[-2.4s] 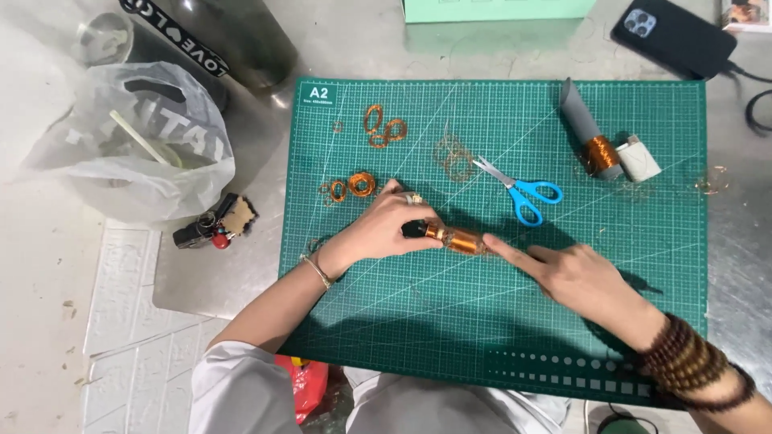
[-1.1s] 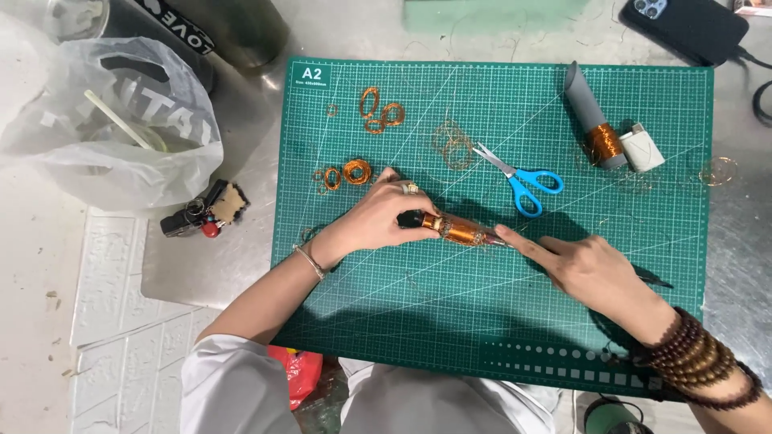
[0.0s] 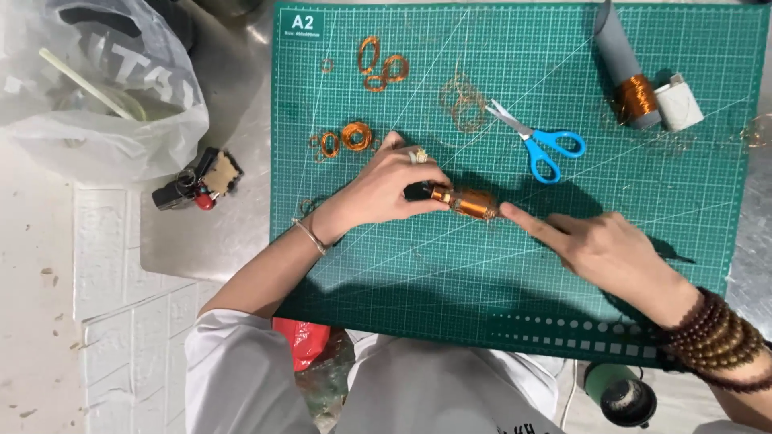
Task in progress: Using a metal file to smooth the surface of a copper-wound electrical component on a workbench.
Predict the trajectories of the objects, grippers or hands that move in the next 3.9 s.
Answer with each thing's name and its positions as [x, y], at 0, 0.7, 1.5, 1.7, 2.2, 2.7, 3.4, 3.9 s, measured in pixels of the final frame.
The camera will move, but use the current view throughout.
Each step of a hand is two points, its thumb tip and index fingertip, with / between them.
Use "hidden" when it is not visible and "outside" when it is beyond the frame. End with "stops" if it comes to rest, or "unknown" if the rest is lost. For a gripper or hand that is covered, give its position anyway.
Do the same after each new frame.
flat metal file: [499, 206] [507, 205] [487, 203] [493, 207] [483, 201] [488, 203] [497, 195] [500, 191]
right hand: [588, 226]/[512, 204] [602, 222]/[518, 206] [555, 216]/[498, 202] [562, 219]/[505, 206] [542, 210]/[488, 196] [548, 216]/[498, 203] [561, 210]/[504, 193] [583, 204]/[513, 189]

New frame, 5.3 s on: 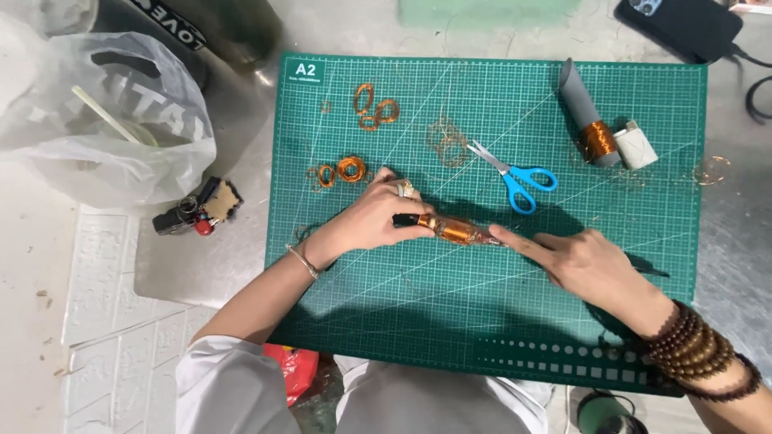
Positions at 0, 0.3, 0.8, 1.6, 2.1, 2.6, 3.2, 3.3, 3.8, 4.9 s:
flat metal file: [489, 229] [478, 233] [476, 236] [500, 239] [486, 242] [482, 243] [502, 240] [494, 247] [478, 241] [482, 241]
right hand: [566, 251]/[497, 231] [540, 247]/[486, 232] [540, 252]/[484, 235] [578, 257]/[511, 234] [569, 263]/[497, 240] [544, 262]/[491, 240] [575, 267]/[514, 240] [571, 271]/[506, 245] [553, 257]/[486, 240] [561, 255]/[495, 242]

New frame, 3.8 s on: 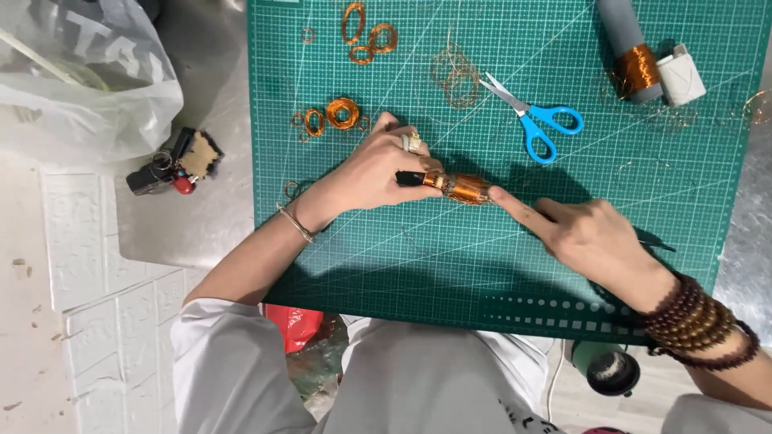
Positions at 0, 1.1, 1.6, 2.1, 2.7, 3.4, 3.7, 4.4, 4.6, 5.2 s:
flat metal file: [491, 190] [496, 190] [512, 190] [490, 185] [491, 187] [484, 186] [483, 185] [506, 177] [510, 184] [508, 193]
right hand: [576, 207]/[502, 190] [586, 205]/[511, 193] [606, 209]/[530, 189] [565, 202]/[502, 184] [556, 201]/[500, 186] [541, 200]/[490, 185] [543, 202]/[491, 187] [572, 194]/[522, 173] [597, 204]/[526, 181] [600, 213]/[525, 193]

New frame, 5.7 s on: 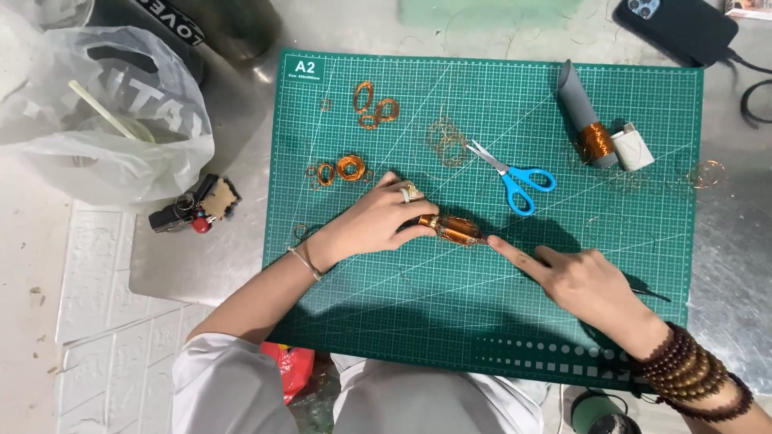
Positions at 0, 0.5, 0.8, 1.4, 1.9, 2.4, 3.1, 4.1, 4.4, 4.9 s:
copper-wound motor armature: [449, 228] [447, 223] [446, 221] [448, 217] [401, 201] [405, 188] [420, 187] [425, 189] [437, 195] [443, 202]
flat metal file: [486, 237] [475, 226] [471, 225] [483, 214] [440, 207] [428, 201] [429, 182] [438, 187] [445, 180] [451, 180]
left hand: [433, 235]/[435, 213] [432, 230]/[430, 217] [435, 227]/[433, 216] [433, 224]/[428, 214] [361, 187]/[366, 182] [363, 151]/[417, 151] [381, 157]/[425, 166] [397, 161]/[444, 169] [417, 166]/[458, 175] [421, 175]/[458, 190]
right hand: [571, 259]/[500, 239] [539, 248]/[486, 228] [533, 243]/[481, 225] [542, 239]/[490, 212] [473, 265]/[456, 210] [457, 265]/[447, 205] [464, 250]/[447, 192] [463, 254]/[459, 197] [467, 244]/[464, 190] [470, 243]/[472, 189]

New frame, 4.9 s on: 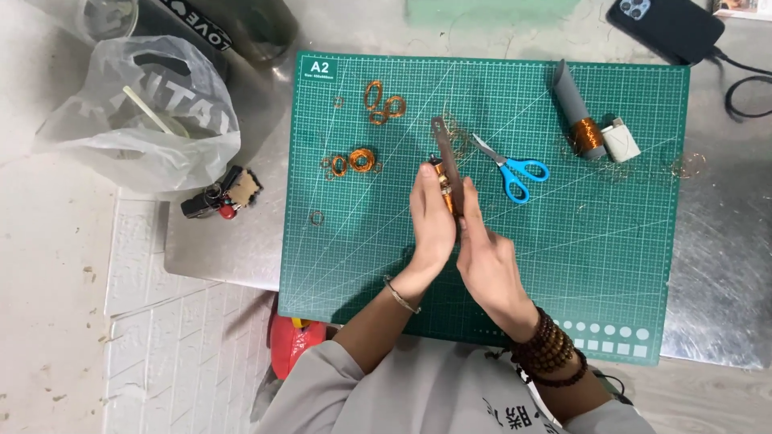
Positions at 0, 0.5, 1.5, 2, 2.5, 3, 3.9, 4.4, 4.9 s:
copper-wound motor armature: [445, 192] [429, 174] [431, 193] [421, 193] [408, 184] [419, 186] [426, 202] [414, 197] [428, 202]
flat metal file: [452, 172] [449, 186] [437, 182] [459, 180] [431, 199] [433, 194] [440, 185] [426, 206] [431, 193]
left hand: [426, 169]/[458, 182] [396, 148]/[439, 150] [410, 173]/[447, 180] [387, 169]/[429, 177] [371, 160]/[411, 166] [388, 160]/[431, 170] [399, 179]/[430, 189] [379, 170]/[418, 178] [403, 178]/[432, 190]
right hand: [469, 228]/[470, 181] [467, 244]/[467, 198] [457, 233]/[448, 186] [475, 240]/[476, 193] [460, 254]/[449, 212] [461, 245]/[448, 202] [467, 241]/[459, 195] [459, 256]/[442, 213] [463, 239]/[443, 196]

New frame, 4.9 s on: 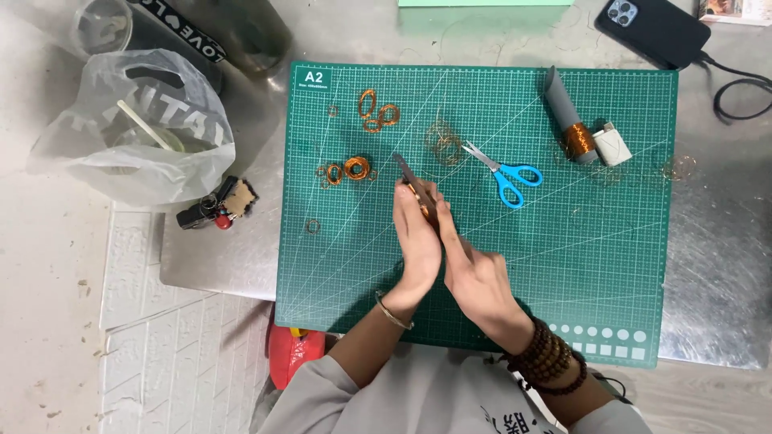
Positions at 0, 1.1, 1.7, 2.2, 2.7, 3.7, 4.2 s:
copper-wound motor armature: [423, 210] [436, 211] [414, 199] [419, 204] [436, 215] [425, 206] [444, 218]
flat metal file: [426, 200] [439, 189] [426, 209] [426, 202] [438, 191] [437, 205] [447, 191]
left hand: [398, 187]/[427, 198] [417, 190]/[443, 202] [381, 175]/[419, 185] [392, 185]/[427, 190] [411, 194]/[439, 203] [392, 184]/[432, 185] [425, 196]/[448, 188]
right hand: [459, 245]/[438, 204] [466, 238]/[453, 194] [459, 255]/[439, 213] [462, 247]/[441, 206] [466, 244]/[452, 198] [465, 252]/[452, 212] [469, 242]/[460, 201]

